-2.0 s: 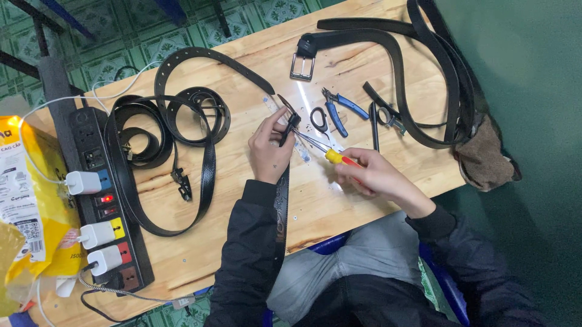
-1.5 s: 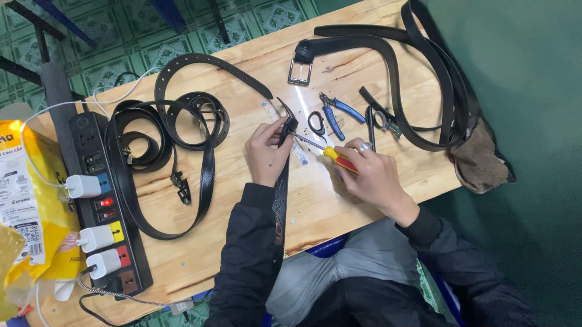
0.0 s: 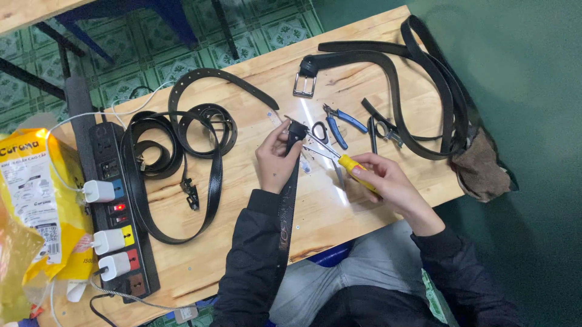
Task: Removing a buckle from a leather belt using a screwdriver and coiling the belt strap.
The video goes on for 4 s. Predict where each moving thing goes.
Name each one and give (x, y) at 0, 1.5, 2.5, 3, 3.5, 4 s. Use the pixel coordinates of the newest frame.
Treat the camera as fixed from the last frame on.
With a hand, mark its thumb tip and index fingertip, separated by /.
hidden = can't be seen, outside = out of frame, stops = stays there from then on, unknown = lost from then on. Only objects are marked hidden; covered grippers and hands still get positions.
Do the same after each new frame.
yellow and red screwdriver: (347, 163) (366, 132) stops
black leather belt with lettering and silver buckle: (287, 209) (284, 197) (297, 188) (295, 189) (299, 198) (306, 215)
left hand: (297, 143)/(285, 120) (283, 134)/(280, 119) (304, 132)/(304, 130) (300, 135)/(301, 133) (305, 147)/(299, 136) (246, 289)/(247, 296)
right hand: (354, 170)/(349, 162) (300, 120)/(294, 106) (317, 110)/(317, 97) (318, 106)/(319, 99) (322, 107)/(322, 100) (328, 109)/(329, 104)

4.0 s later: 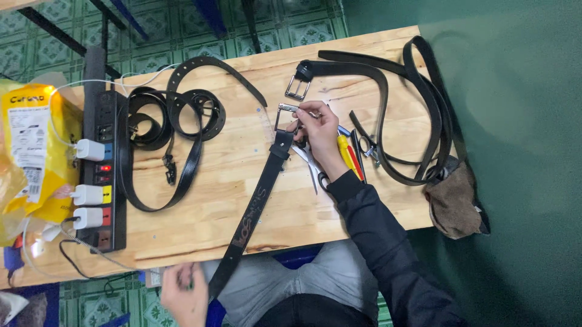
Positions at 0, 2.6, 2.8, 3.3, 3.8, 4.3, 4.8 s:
black leather belt with lettering and silver buckle: (256, 207) (283, 265) (225, 227) (228, 141) (256, 190) (215, 146) (208, 143)
left hand: (191, 264)/(190, 270) (81, 271)/(68, 231) (138, 180)/(148, 139) (192, 45)/(226, 11) (251, 107)/(260, 91) (287, 154)/(279, 111) (283, 140)/(281, 98)
right hand: (297, 112)/(300, 108) (305, 118)/(304, 117) (311, 113)/(310, 111) (315, 106)/(314, 103) (313, 105)/(313, 100) (300, 114)/(294, 104) (302, 110)/(303, 89)

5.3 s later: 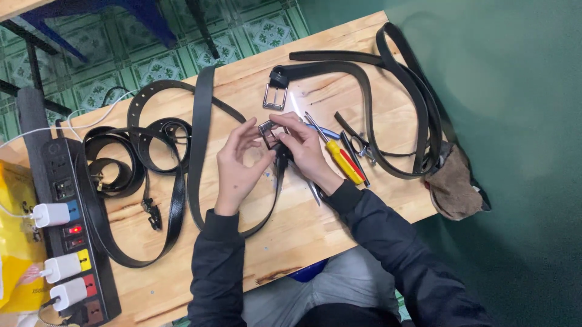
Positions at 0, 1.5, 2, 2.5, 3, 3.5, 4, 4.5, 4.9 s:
left hand: (276, 152)/(253, 119) (273, 152)/(260, 126) (274, 166)/(264, 122) (271, 163)/(264, 124) (266, 162)/(249, 117) (264, 162)/(247, 118) (266, 166)/(244, 117) (263, 155)/(241, 122) (264, 147)/(245, 129)
right hand: (279, 134)/(272, 114) (271, 139)/(274, 120) (273, 134)/(274, 118) (272, 134)/(271, 127) (272, 136)/(266, 123) (273, 141)/(264, 124) (262, 173)/(259, 131) (265, 161)/(263, 140) (264, 165)/(263, 149)

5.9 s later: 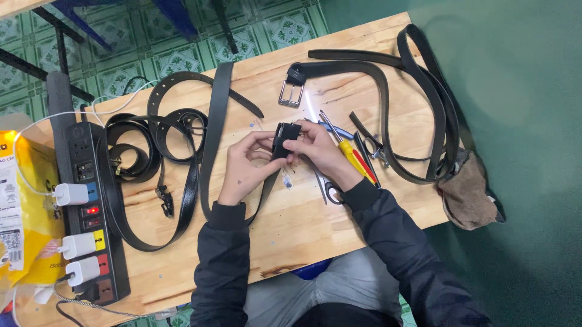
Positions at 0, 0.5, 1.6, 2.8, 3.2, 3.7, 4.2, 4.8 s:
black leather belt with lettering and silver buckle: (206, 173) (207, 167) (203, 166) (252, 195) (306, 202) (246, 165) (257, 167) (250, 155)
left hand: (289, 162)/(278, 129) (288, 161)/(283, 125) (283, 153)/(269, 120) (293, 188)/(269, 197) (341, 219)/(319, 223) (229, 143)/(222, 145) (251, 149)/(246, 138) (261, 148)/(229, 137)
right hand: (284, 145)/(286, 138) (290, 135)/(288, 113) (281, 138)/(270, 132) (265, 216)/(257, 201) (286, 176)/(289, 172) (277, 156)/(274, 155) (256, 183)/(264, 165) (267, 165)/(269, 158)

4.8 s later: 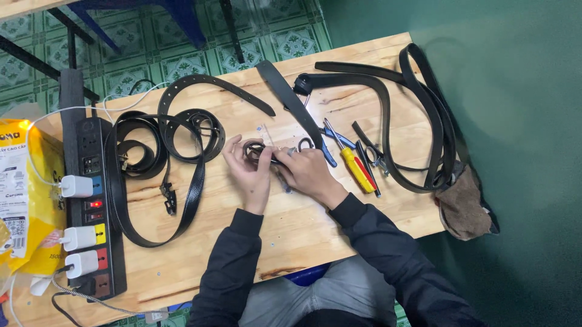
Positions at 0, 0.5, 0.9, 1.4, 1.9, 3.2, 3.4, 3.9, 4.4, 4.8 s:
black leather belt with lettering and silver buckle: (259, 154) (261, 148) (277, 165) (291, 156) (292, 152) (278, 152) (279, 153) (276, 150) (266, 153) (266, 166)
left hand: (270, 148)/(240, 136) (270, 150)/(253, 122) (283, 168)/(281, 141) (299, 166)/(277, 132) (303, 162)/(269, 140) (289, 160)/(253, 139) (280, 159)/(253, 133) (276, 159)/(252, 132) (260, 159)/(254, 135) (263, 168)/(272, 152)
right hand: (275, 165)/(277, 158) (276, 166)/(278, 149) (272, 172)/(272, 145) (283, 164)/(296, 145) (290, 153)/(297, 139) (282, 159)/(285, 139) (281, 161)/(285, 141) (288, 162)/(280, 131) (278, 160)/(271, 143) (266, 184)/(273, 167)

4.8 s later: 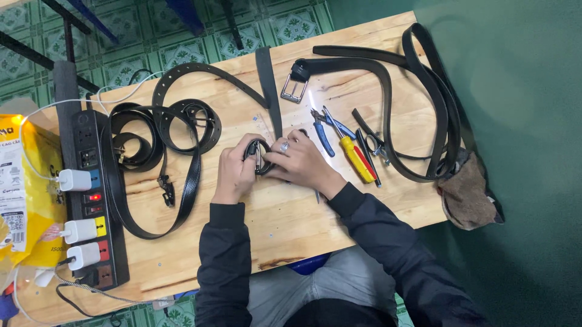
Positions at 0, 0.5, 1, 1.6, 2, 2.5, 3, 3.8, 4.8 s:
black leather belt with lettering and silver buckle: (259, 156) (275, 136) (277, 133) (267, 134) (261, 139) (263, 150) (269, 169) (282, 134) (248, 124)
left hand: (256, 159)/(266, 142) (272, 151)/(266, 123) (282, 144)/(255, 121) (265, 146)/(247, 118) (256, 145)/(247, 122) (252, 154)/(259, 135) (267, 162)/(270, 133) (280, 144)/(271, 132) (242, 134)/(237, 120)
right hand: (259, 175)/(266, 158) (269, 158)/(286, 144) (281, 140)/(288, 145) (268, 151)/(278, 139) (279, 152)/(275, 134) (277, 159)/(273, 139) (263, 183)/(251, 147) (271, 150)/(286, 106) (269, 145)/(266, 145)

